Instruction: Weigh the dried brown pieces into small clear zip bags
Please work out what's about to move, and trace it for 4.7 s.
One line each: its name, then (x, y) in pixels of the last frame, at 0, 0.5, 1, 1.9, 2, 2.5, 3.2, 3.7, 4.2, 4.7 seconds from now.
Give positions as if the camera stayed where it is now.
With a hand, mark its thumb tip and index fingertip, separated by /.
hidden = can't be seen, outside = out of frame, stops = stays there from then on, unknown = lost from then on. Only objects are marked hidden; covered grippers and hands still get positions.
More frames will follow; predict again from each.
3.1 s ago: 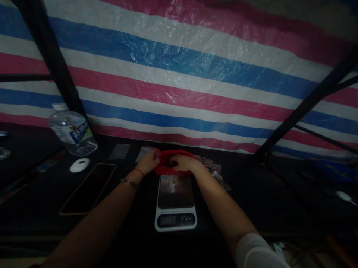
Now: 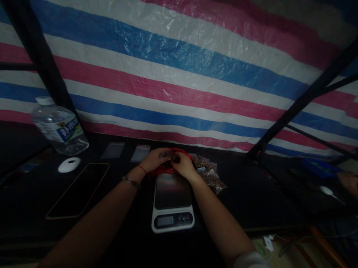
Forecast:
small clear measuring cup: (176, 159) (176, 160) (175, 159) (175, 159) (176, 161) (172, 180) stops
small clear zip bag: (164, 156) (165, 157) (165, 156) (165, 161) (166, 161) (160, 155) (155, 155) (155, 154) (165, 157) (169, 150)
left hand: (171, 158)/(172, 150) (170, 157)/(172, 151) (169, 156)/(171, 148) (169, 166)/(167, 165) (169, 164)/(168, 165) (164, 153)/(165, 154) (158, 154)/(159, 151) (160, 156)/(159, 151) (168, 162)/(167, 150) (167, 159)/(161, 140)
right hand: (173, 162)/(171, 155) (172, 164)/(172, 153) (173, 163)/(173, 153) (176, 163)/(174, 154) (176, 167)/(173, 158) (177, 165)/(172, 160) (169, 164)/(164, 164) (175, 161)/(170, 160) (173, 159)/(166, 157) (176, 156)/(173, 149)

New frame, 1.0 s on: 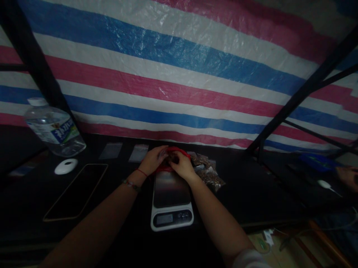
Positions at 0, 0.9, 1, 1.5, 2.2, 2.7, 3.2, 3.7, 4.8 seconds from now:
small clear measuring cup: (173, 158) (173, 158) (174, 160) (170, 179) stops
small clear zip bag: (163, 155) (164, 160) (164, 160) (158, 154) (153, 155) (153, 154) (163, 156) (167, 149) (164, 157)
left hand: (167, 155)/(169, 147) (168, 165)/(166, 164) (168, 163)/(166, 164) (162, 152)/(163, 153) (156, 153)/(157, 151) (158, 155)/(157, 150) (166, 161)/(165, 149) (165, 158)/(159, 139) (169, 166)/(169, 149)
right hand: (172, 162)/(171, 152) (174, 162)/(172, 153) (174, 166)/(171, 157) (175, 164)/(170, 159) (167, 163)/(163, 163) (174, 159)/(168, 159) (170, 158)/(164, 156) (174, 155)/(171, 148) (171, 154)/(167, 154)

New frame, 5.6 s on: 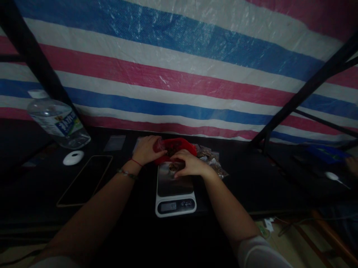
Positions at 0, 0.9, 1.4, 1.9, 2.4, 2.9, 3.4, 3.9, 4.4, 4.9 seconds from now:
small clear measuring cup: (173, 169) (176, 153) (177, 150) (174, 168) (174, 169) (174, 169) (174, 169) (174, 164) (180, 151) (175, 151)
small clear zip bag: (159, 145) (168, 153) (168, 151) (144, 139) (142, 138) (142, 138) (145, 138) (163, 148) (167, 152) (166, 150)
left hand: (166, 152)/(162, 139) (176, 161)/(173, 148) (176, 158)/(173, 147) (150, 139)/(148, 133) (146, 137)/(145, 133) (147, 137)/(146, 133) (151, 139)/(149, 134) (168, 152)/(168, 145) (168, 154)/(169, 153) (172, 155)/(168, 155)
right hand: (175, 177)/(170, 162) (177, 157)/(175, 150) (179, 153)/(177, 143) (173, 174)/(166, 162) (172, 154)/(164, 152) (170, 158)/(163, 156) (173, 151)/(169, 151) (176, 168)/(170, 160) (183, 150)/(177, 144) (176, 156)/(171, 155)

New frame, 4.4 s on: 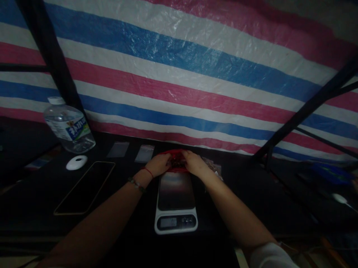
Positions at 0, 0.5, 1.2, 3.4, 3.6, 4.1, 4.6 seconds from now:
small clear measuring cup: (182, 162) (178, 162) (177, 159) (176, 178) (175, 178) stops
left hand: (170, 164)/(171, 163) (174, 166)/(170, 165) (172, 161)/(174, 156) (175, 163)/(173, 164) (175, 162)/(173, 163) (171, 157)/(171, 157) (172, 161)/(171, 162)
right hand: (186, 161)/(179, 155) (178, 166)/(173, 165) (173, 166)/(171, 159) (178, 185)/(174, 172) (180, 182)/(177, 168) (191, 164)/(188, 160) (192, 164)/(188, 162)

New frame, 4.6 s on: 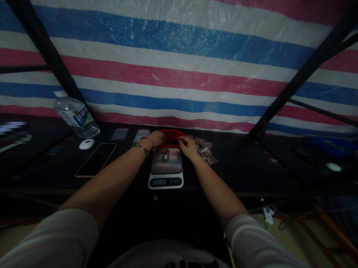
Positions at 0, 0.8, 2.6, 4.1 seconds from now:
small clear zip bag: hidden hidden (141, 126) (147, 133)
left hand: (164, 140)/(164, 142) (169, 143)/(168, 144) (150, 129)/(144, 118) (155, 135)/(152, 133)

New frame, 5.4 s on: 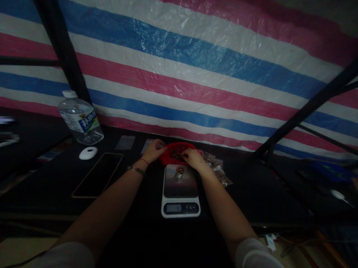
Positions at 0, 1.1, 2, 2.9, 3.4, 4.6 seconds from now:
right hand: (184, 157)/(180, 156) (180, 171)/(175, 171) (187, 160)/(181, 159) (193, 158)/(185, 153) (189, 162)/(183, 162) (181, 156)/(176, 156)

